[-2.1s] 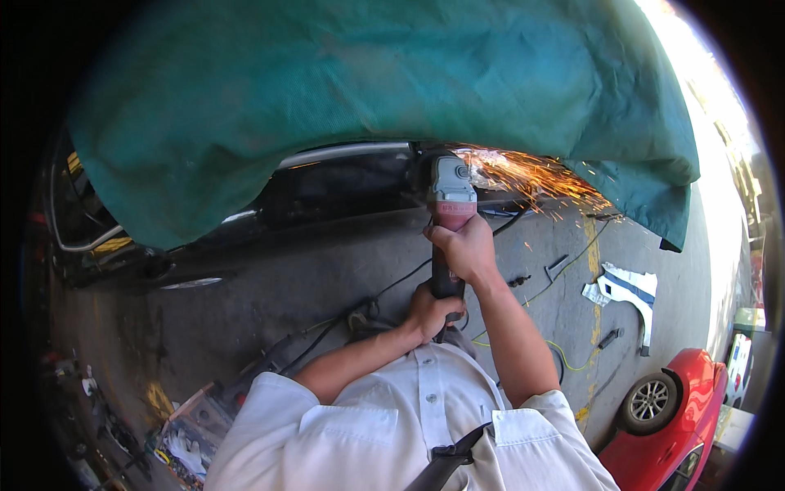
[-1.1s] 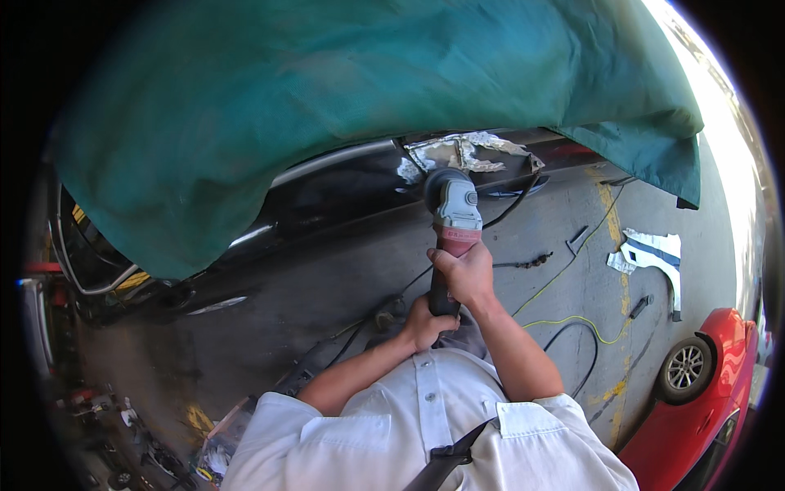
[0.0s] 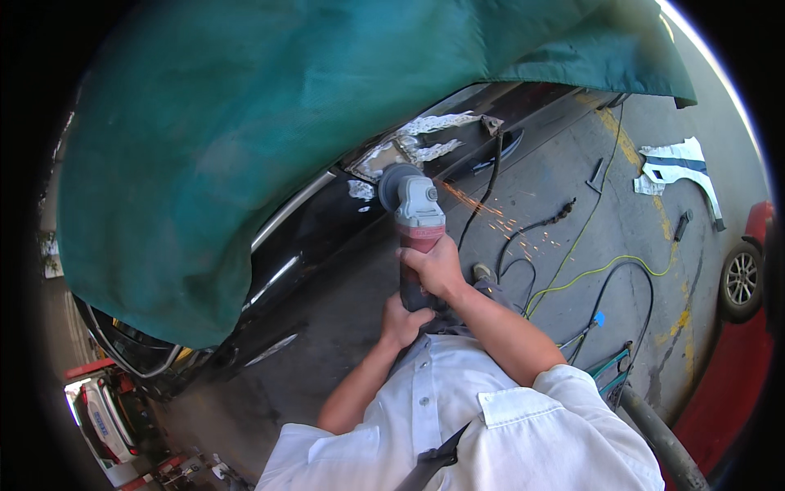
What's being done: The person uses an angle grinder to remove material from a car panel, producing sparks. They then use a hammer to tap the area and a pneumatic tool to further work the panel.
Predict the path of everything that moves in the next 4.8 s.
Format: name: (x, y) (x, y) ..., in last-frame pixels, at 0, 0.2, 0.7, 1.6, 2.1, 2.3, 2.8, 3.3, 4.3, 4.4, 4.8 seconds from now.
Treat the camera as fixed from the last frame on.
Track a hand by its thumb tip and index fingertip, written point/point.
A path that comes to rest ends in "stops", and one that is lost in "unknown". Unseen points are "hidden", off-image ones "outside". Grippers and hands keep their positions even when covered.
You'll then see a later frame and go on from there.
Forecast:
red and grey angle grinder: (421, 237) (421, 233) (421, 230) (417, 226) (416, 223) (422, 227) (420, 215) (435, 215) (457, 206) (457, 204) (458, 198)
left hand: (430, 311)/(424, 298) (434, 307)/(427, 293) (436, 306)/(430, 292) (431, 305)/(427, 295) (433, 305)/(429, 299) (430, 307)/(428, 298) (431, 301)/(428, 297) (445, 297)/(445, 289) (494, 270)/(500, 260) (495, 267)/(502, 257) (500, 251)/(500, 244)
right hand: (400, 252)/(407, 246) (402, 247)/(411, 238) (404, 245)/(411, 236) (401, 241)/(410, 241) (400, 239)/(408, 238) (402, 243)/(410, 246) (400, 233)/(409, 236) (410, 228)/(422, 231) (437, 226)/(452, 221) (439, 228)/(454, 222) (440, 220)/(449, 211)

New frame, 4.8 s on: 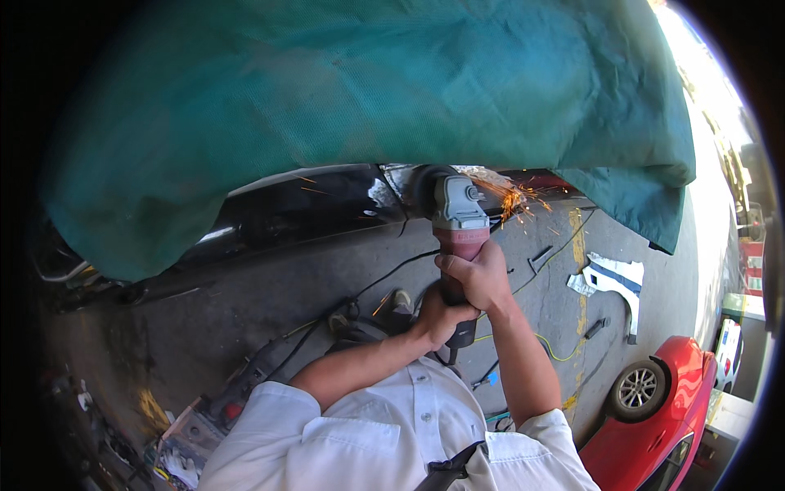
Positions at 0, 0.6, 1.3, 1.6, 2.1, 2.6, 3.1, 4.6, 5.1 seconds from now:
red and grey angle grinder: (461, 245) (462, 248) (459, 248) (459, 246) (462, 245) (453, 243) (431, 244) stops
left hand: (476, 308)/(475, 300) (482, 310)/(478, 296) (479, 310)/(475, 296) (478, 311)/(475, 296) (468, 311)/(470, 303) (465, 308)/(464, 296) (454, 308)/(454, 292) (442, 311)/(453, 296) (441, 307)/(448, 300)
right hand: (441, 260)/(447, 253) (444, 261)/(451, 252) (440, 262)/(449, 254) (442, 263)/(451, 257) (441, 259)/(450, 256) (431, 259)/(440, 251) (414, 264)/(421, 248) (411, 251)/(434, 241) (409, 253)/(427, 247)

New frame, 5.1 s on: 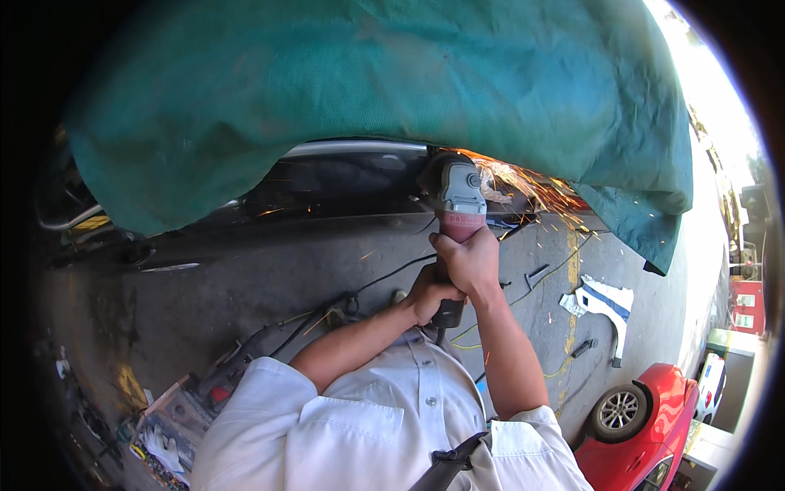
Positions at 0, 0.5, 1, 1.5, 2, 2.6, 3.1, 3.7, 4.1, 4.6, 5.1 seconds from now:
red and grey angle grinder: (460, 230) (464, 240) (457, 232) (455, 235) (457, 238) (467, 227) (484, 240) (465, 264) (440, 258) (441, 259) (448, 268)
left hand: (460, 293)/(466, 289) (460, 305)/(467, 299) (457, 295)/(464, 291) (459, 300)/(466, 290) (457, 300)/(461, 296) (461, 288)/(462, 283) (471, 295)/(472, 293) (463, 320)/(465, 312) (440, 316)/(446, 303) (440, 314)/(447, 304) (438, 323)/(445, 317)
right hand: (439, 238)/(453, 236) (442, 246)/(454, 250) (437, 240)/(453, 236) (436, 244)/(451, 241) (438, 248)/(448, 246) (446, 233)/(452, 231) (467, 243)/(470, 246) (452, 270)/(460, 265) (427, 266)/(442, 255) (428, 264)/(448, 256) (430, 272)/(446, 267)

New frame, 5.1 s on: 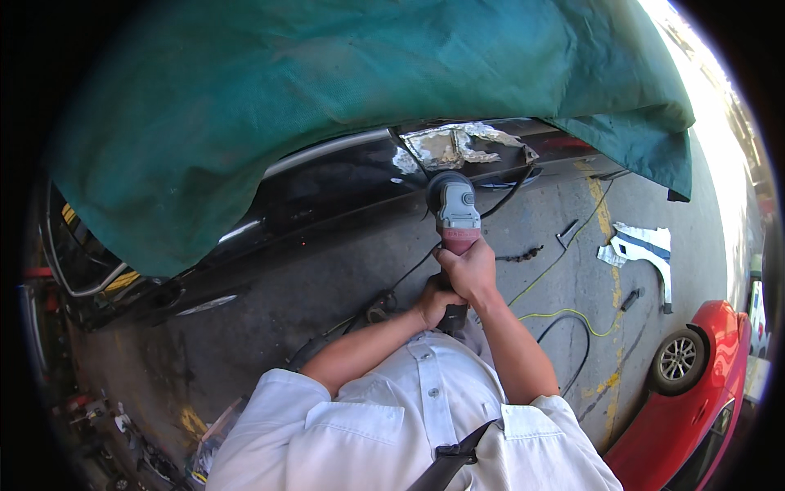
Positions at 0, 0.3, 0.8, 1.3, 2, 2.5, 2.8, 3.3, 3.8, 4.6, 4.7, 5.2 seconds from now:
red and grey angle grinder: (459, 242) (449, 236) (445, 234) (453, 239) (458, 222) (470, 210) (459, 217) (484, 193) (465, 213) (440, 230) (431, 231) (466, 207)
left hand: (462, 299)/(469, 292) (458, 293)/(462, 288) (456, 293)/(460, 287) (458, 298)/(463, 292) (462, 281)/(461, 270) (468, 263)/(471, 254) (462, 271)/(463, 256) (469, 255)/(470, 252) (465, 266)/(464, 258) (444, 277)/(440, 261) (440, 283)/(439, 267) (455, 264)/(456, 259)
right hand: (439, 249)/(457, 241) (433, 246)/(445, 235) (429, 247)/(440, 235) (438, 250)/(448, 241) (443, 236)/(448, 224) (459, 215)/(464, 203) (447, 226)/(454, 210) (470, 200)/(468, 198) (456, 221)/(460, 207) (431, 237)/(435, 219) (423, 242)/(428, 223) (455, 215)/(456, 204)

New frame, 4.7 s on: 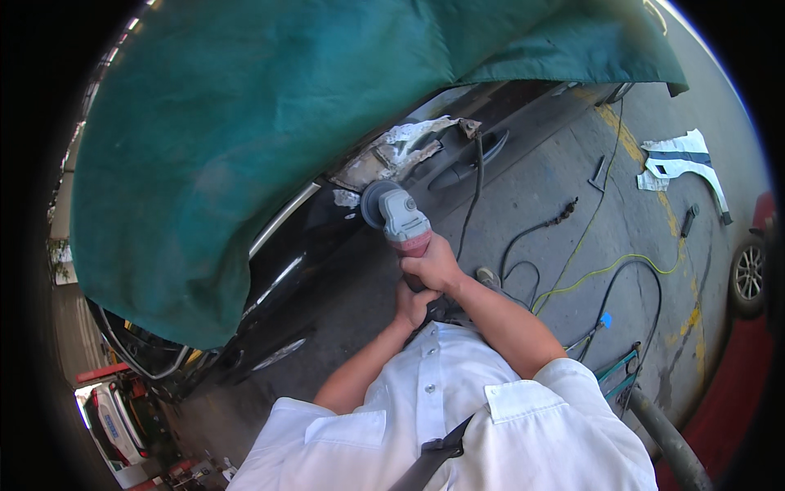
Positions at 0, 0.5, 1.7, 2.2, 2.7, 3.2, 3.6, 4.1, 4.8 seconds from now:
red and grey angle grinder: (412, 243) (432, 210) (436, 196) (431, 226) (441, 215) (430, 237) (427, 238) (411, 250) (385, 250)
left hand: (438, 289)/(436, 273) (442, 269)/(445, 262) (466, 249)/(469, 244) (465, 268)/(464, 256) (459, 269)/(457, 259) (443, 293)/(439, 278) (441, 287)/(432, 273) (428, 296)/(429, 286) (412, 301)/(420, 293)
right hand: (402, 259)/(407, 236) (418, 224)/(421, 211) (426, 213)/(433, 204) (422, 242)/(424, 220) (428, 232)/(431, 215) (415, 258)/(418, 244) (413, 254)/(413, 245) (398, 266)/(401, 252) (372, 267)/(383, 248)

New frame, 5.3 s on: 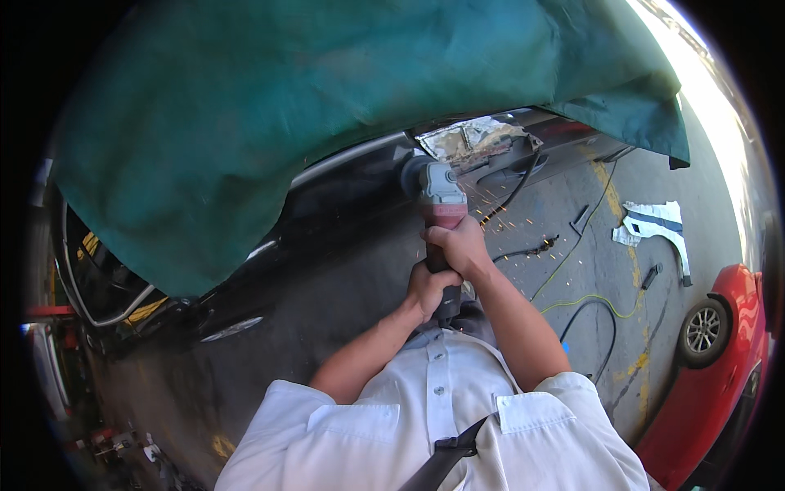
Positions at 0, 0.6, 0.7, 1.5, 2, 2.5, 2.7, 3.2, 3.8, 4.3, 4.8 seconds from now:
red and grey angle grinder: (444, 218) (435, 214) (439, 218) (425, 241) (421, 225) (443, 222) (451, 221) (443, 207) (456, 218) (463, 218) (494, 181)
left hand: (454, 276)/(457, 272) (443, 276)/(448, 273) (443, 278)/(447, 274) (433, 291)/(432, 285) (435, 280)/(439, 274) (442, 283)/(450, 276) (446, 272)/(453, 266) (448, 266)/(454, 262) (454, 273)/(458, 269) (455, 272)/(462, 259) (486, 235)/(488, 233)
right hand: (431, 231)/(432, 227) (421, 228)/(427, 226) (422, 229)/(428, 228) (414, 253)/(417, 245) (410, 240)/(415, 223) (430, 233)/(437, 225) (437, 223)/(445, 216) (432, 217)/(441, 207) (442, 227)/(451, 218) (449, 220)/(458, 216) (484, 183)/(484, 182)

